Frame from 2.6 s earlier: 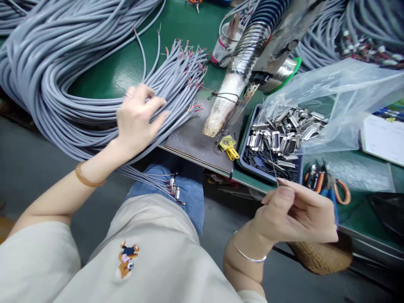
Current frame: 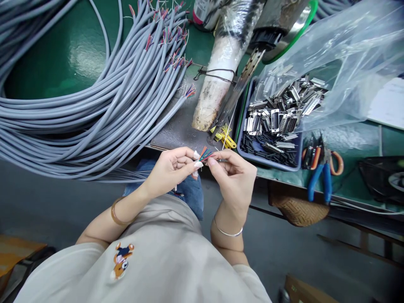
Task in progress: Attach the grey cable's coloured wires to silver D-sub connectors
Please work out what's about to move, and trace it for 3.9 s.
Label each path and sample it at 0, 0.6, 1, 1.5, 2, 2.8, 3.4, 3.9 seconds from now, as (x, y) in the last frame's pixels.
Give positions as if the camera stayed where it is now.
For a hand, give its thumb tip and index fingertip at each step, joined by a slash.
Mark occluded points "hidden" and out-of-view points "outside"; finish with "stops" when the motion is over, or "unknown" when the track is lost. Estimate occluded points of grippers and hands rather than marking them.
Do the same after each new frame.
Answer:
grey cable with coloured wire ends: (198, 162) (200, 165) (200, 166) (198, 162) (196, 161) (198, 164) (189, 159) (185, 165)
left hand: (212, 167)/(198, 162) (212, 170)/(200, 169) (210, 170)/(199, 164) (208, 165)/(196, 161) (206, 162)/(194, 160) (206, 166)/(196, 165) (197, 161)/(191, 171) (188, 163)/(186, 174)
right hand: (207, 159)/(205, 161) (208, 161)/(205, 161) (204, 160)/(205, 165) (209, 160)/(207, 165) (207, 161)/(206, 166) (210, 157)/(206, 155) (228, 156)/(226, 157) (210, 160)/(205, 153)

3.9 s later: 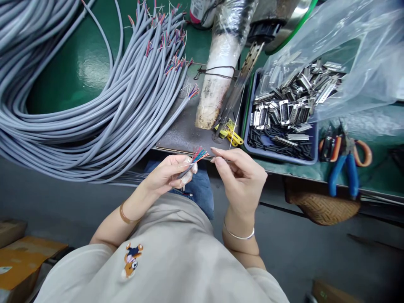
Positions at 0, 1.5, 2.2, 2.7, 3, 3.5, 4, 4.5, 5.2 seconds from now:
grey cable with coloured wire ends: (191, 164) (200, 165) (202, 165) (199, 176) (200, 169) (179, 165) (195, 160) (208, 167) (204, 166)
silver D-sub connector: hidden hidden hidden hidden hidden (281, 139) (352, 121) (221, 162) (218, 159)
thin silver solder wire: (233, 136) (227, 137) (224, 140) (274, 148) hidden hidden hidden (238, 133) (236, 136)
left hand: (193, 162)/(193, 174) (209, 166)/(198, 172) (220, 176)/(205, 166) (218, 182)/(207, 183) (205, 168)/(194, 167) (185, 157)/(182, 155) (213, 167)/(196, 161) (219, 172)/(210, 171) (211, 170)/(215, 170)
right hand: (216, 158)/(210, 152) (204, 163)/(208, 167) (209, 161)/(213, 166) (295, 173)/(314, 161) (281, 144)/(295, 149) (281, 138)/(291, 140) (340, 130)/(360, 138) (229, 152)/(235, 158) (227, 158)/(234, 163)

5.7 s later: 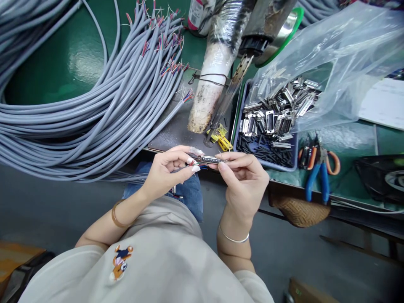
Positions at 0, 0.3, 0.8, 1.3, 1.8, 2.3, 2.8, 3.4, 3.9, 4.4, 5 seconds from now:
grey cable with coloured wire ends: (190, 166) (190, 163) (192, 153) (194, 149) (193, 148) (194, 151) (193, 149) (194, 149) (192, 149) (193, 149) (194, 153)
silver D-sub connector: (210, 159) (207, 160) (209, 150) (211, 147) (211, 145) (209, 149) (210, 148) (210, 145) (209, 146) (210, 144) (208, 147)
left hand: (202, 170)/(193, 169) (208, 171)/(192, 166) (209, 155)/(191, 158) (212, 151)/(193, 155) (209, 150)/(195, 154) (213, 154)/(196, 156) (204, 149)/(197, 153) (204, 148)/(199, 154) (202, 151)/(196, 156) (202, 148)/(197, 155) (206, 156)/(197, 156)
right hand: (218, 163)/(226, 169) (213, 164)/(220, 170) (213, 160)/(217, 165) (212, 159)/(216, 164) (210, 157)/(213, 160) (211, 157)/(215, 164) (208, 154)/(213, 161) (208, 153)/(212, 159) (207, 155)/(211, 162) (207, 151)/(210, 156) (211, 153)/(216, 157)

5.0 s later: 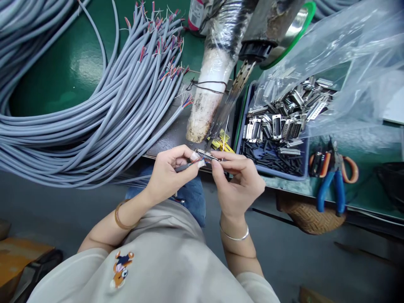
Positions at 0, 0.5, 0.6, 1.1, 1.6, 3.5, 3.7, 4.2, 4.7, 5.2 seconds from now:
grey cable with coloured wire ends: (193, 162) (191, 158) (190, 158) (191, 158) (191, 159) (191, 168) (192, 172) (191, 179) (192, 176) (186, 177)
silver D-sub connector: (207, 156) (206, 153) (206, 153) (209, 153) (206, 153) (211, 175) (209, 175) (205, 185) (205, 174) (201, 172)
thin silver solder wire: (225, 139) (226, 136) (225, 136) (226, 135) (226, 136) hidden hidden (227, 149) (226, 150) (225, 151)
left hand: (205, 166)/(195, 166) (201, 159)/(195, 164) (200, 157)/(195, 164) (202, 156)/(195, 162) (199, 161)/(193, 166) (203, 175)/(196, 170) (200, 180)/(198, 173) (199, 189)/(199, 183) (206, 181)/(195, 175) (199, 183)/(194, 176)
right hand: (210, 163)/(215, 167) (205, 162)/(210, 168) (205, 160)/(209, 167) (205, 158)/(210, 164) (206, 159)/(210, 168) (241, 174)/(235, 173) unknown

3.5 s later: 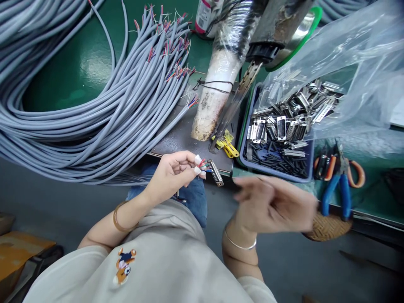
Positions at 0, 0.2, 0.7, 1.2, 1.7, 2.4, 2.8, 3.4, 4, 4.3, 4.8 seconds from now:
grey cable with coloured wire ends: (196, 166) (196, 170) (196, 176) (196, 174) (190, 174) (189, 174) (189, 174) (189, 172) (191, 168) (195, 162) (196, 156)
silver D-sub connector: (215, 173) (214, 172) (209, 183) (210, 172) (205, 170) (202, 169) (202, 175) (202, 167) (208, 166) (209, 157) (211, 151)
thin silver solder wire: hidden hidden (232, 147) (231, 149) (230, 150) (228, 152) (228, 147) (227, 149) (228, 151) (228, 143) (233, 138)
left hand: (207, 173)/(201, 168) (205, 178)/(203, 170) (203, 186)/(203, 180) (211, 179)/(200, 172) (203, 181)/(198, 174) (197, 179)/(196, 173) (199, 181)/(196, 177) (202, 177)/(195, 171) (208, 174)/(191, 169) (208, 165)/(197, 166) (207, 154)/(201, 159)

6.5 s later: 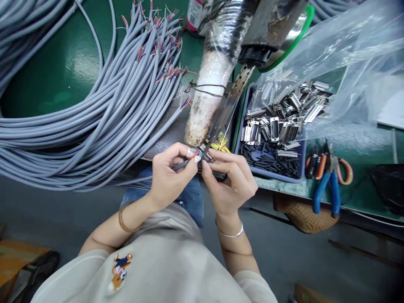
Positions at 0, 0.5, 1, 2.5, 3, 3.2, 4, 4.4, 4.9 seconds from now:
grey cable with coloured wire ends: (190, 161) (190, 167) (184, 184) (187, 180) (189, 170) (189, 166) (189, 162) (188, 160) (188, 163)
silver D-sub connector: (205, 154) (205, 158) (209, 175) (197, 169) (201, 162) (201, 157) stops
thin silver solder wire: (225, 137) (224, 142) (242, 165) (242, 181) (226, 149) (227, 146) (226, 140) (227, 138) hidden
left hand: (198, 159)/(193, 163) (200, 170)/(196, 166) (191, 193)/(201, 184) (199, 185)/(188, 182) (197, 174)/(189, 174) (198, 167)/(191, 169) (198, 164)/(192, 165) (197, 162)/(191, 164) (198, 165)/(190, 166)
right hand: (203, 161)/(206, 167) (206, 168)/(209, 175) (232, 200)/(228, 187) (281, 220)/(276, 208) (208, 174)/(208, 179) (207, 171)/(208, 175) (207, 166)/(209, 172) (205, 164)/(207, 169) (206, 168)/(208, 173)

